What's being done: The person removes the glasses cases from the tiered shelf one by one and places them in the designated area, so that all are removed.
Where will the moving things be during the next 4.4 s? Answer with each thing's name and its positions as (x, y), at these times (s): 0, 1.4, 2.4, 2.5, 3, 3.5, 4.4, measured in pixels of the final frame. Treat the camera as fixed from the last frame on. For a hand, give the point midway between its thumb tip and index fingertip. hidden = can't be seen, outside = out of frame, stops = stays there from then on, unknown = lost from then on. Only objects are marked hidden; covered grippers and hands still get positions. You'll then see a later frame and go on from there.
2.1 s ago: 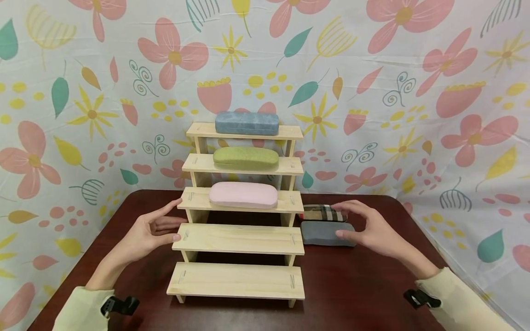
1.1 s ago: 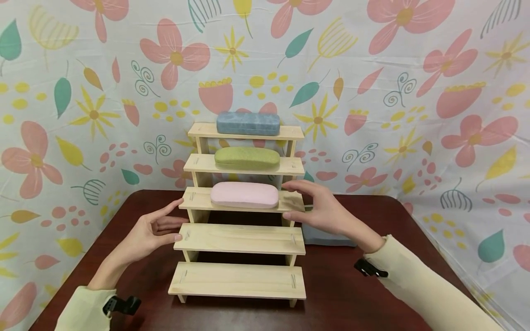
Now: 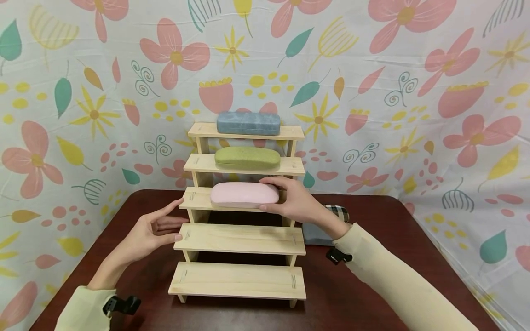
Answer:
pink glasses case: (245, 194) (251, 197) (258, 202) (259, 202) (267, 202) (278, 202) (307, 206)
right hand: (269, 195) (271, 198) (279, 201) (280, 201) (288, 202) (299, 202) (330, 207)

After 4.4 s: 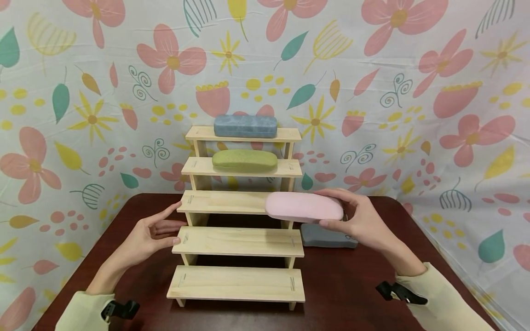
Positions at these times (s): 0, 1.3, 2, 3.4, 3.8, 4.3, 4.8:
pink glasses case: (304, 207) (347, 227) (347, 246) (338, 257) stops
right hand: (327, 208) (370, 228) (369, 245) (357, 254) stops

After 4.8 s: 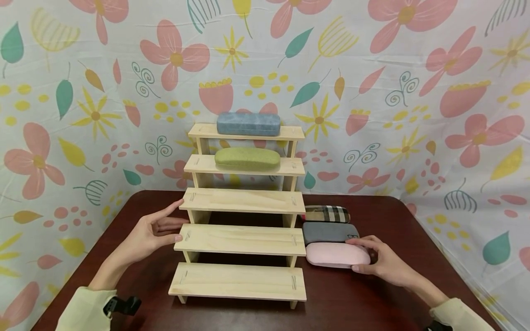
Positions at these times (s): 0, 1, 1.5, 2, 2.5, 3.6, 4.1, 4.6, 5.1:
right hand: (358, 254) (357, 254) (358, 254) (358, 254) (358, 254) (351, 230) (327, 202) (297, 172) (270, 158)

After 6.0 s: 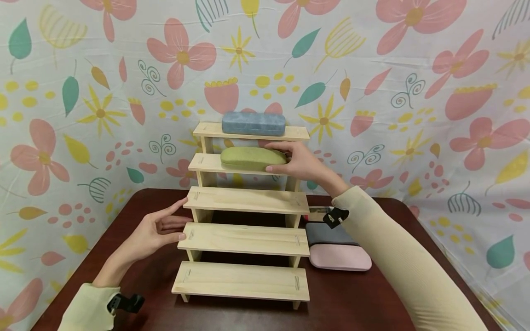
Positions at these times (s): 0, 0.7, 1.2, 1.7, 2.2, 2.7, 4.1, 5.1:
green glasses case: (253, 159) (256, 160) (257, 160) (265, 162) (275, 164) (289, 177) (328, 216) (357, 255)
right hand: (273, 157) (277, 157) (276, 157) (286, 160) (297, 163) (312, 176) (352, 218) (381, 257)

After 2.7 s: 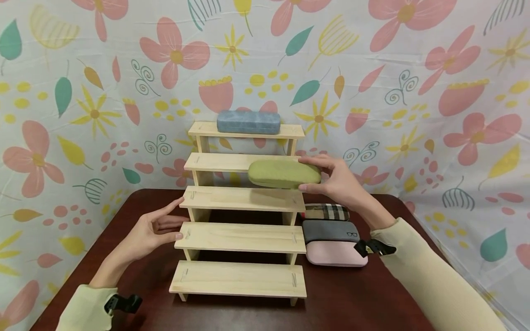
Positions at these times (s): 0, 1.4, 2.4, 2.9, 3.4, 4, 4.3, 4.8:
green glasses case: (284, 175) (324, 213) (353, 251) (352, 271) (349, 277) stops
right hand: (307, 173) (347, 214) (376, 253) (375, 269) (371, 276) (368, 278) stops

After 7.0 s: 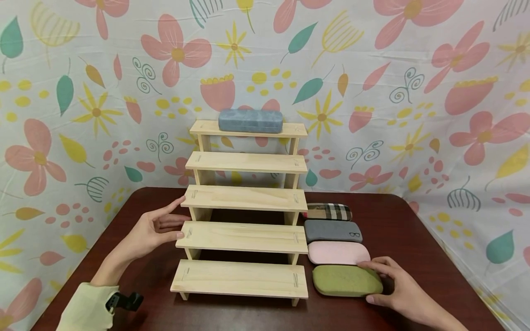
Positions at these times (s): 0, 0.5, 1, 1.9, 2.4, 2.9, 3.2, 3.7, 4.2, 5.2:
light blue glasses case: (251, 121) (251, 121) (251, 121) (251, 121) (251, 121) (250, 121) (253, 121) (254, 123) (256, 123) (268, 130)
right hand: (370, 280) (372, 272) (360, 246) (313, 158) (287, 120) (276, 117) (276, 119) (275, 120) (276, 121) (291, 128)

